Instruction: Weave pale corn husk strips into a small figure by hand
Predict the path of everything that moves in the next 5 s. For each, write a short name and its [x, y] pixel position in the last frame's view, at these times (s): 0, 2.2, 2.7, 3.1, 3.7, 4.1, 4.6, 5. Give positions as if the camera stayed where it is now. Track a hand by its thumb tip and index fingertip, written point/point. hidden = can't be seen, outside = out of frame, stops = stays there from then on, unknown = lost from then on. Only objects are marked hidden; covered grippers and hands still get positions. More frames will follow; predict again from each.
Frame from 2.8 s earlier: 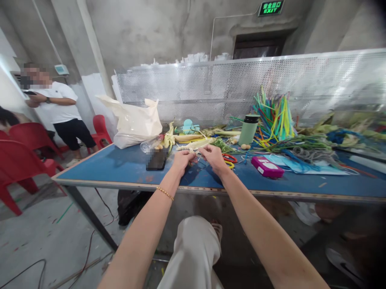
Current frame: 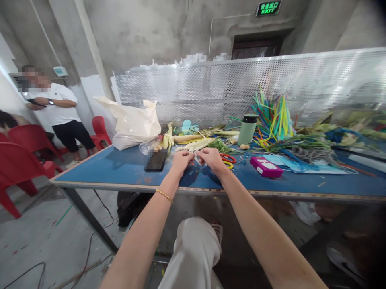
right hand: [193, 151]/[199, 159] [194, 153]/[197, 158] [196, 151]/[197, 155] [199, 156]/[197, 157] [205, 154]/[199, 153] [205, 151]/[201, 149] [199, 149]/[197, 150] [196, 153]/[195, 155]

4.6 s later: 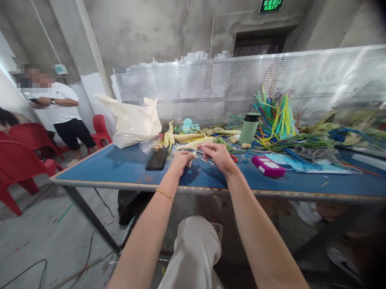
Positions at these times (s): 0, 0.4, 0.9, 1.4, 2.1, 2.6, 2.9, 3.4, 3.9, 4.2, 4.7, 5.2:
left hand: [195, 158]/[192, 159] [198, 157]/[194, 160] [199, 158]/[194, 161] [198, 160]/[195, 162] [198, 160]/[194, 162] [199, 160]/[195, 162] [200, 162]/[196, 162] [200, 163]/[196, 163] stops
right hand: [200, 148]/[198, 149] [197, 152]/[196, 154] [199, 156]/[196, 157] [198, 156]/[195, 157] [199, 156]/[197, 158] [199, 157]/[197, 159] stops

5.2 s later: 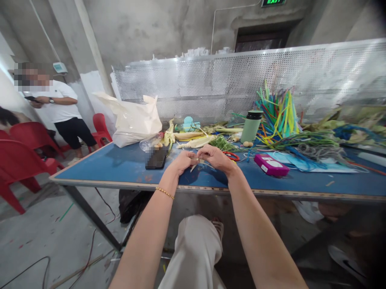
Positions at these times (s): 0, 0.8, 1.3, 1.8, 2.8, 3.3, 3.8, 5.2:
left hand: [203, 164]/[197, 162] [204, 159]/[196, 162] [201, 160]/[197, 161] [200, 160]/[196, 161] [200, 162]/[198, 162] [201, 158]/[196, 161] stops

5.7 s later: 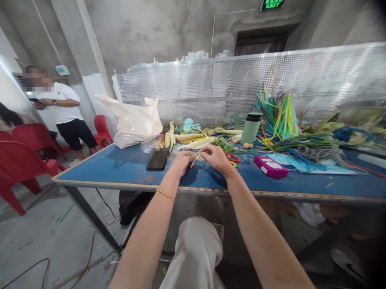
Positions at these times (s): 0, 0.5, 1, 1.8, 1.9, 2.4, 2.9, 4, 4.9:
right hand: [201, 154]/[199, 155] [200, 156]/[199, 157] [199, 156]/[198, 157] [200, 155]/[197, 153] [200, 155]/[196, 153] [199, 155]/[196, 153] [199, 156]/[194, 157] [197, 155]/[197, 157] [193, 150]/[195, 153]

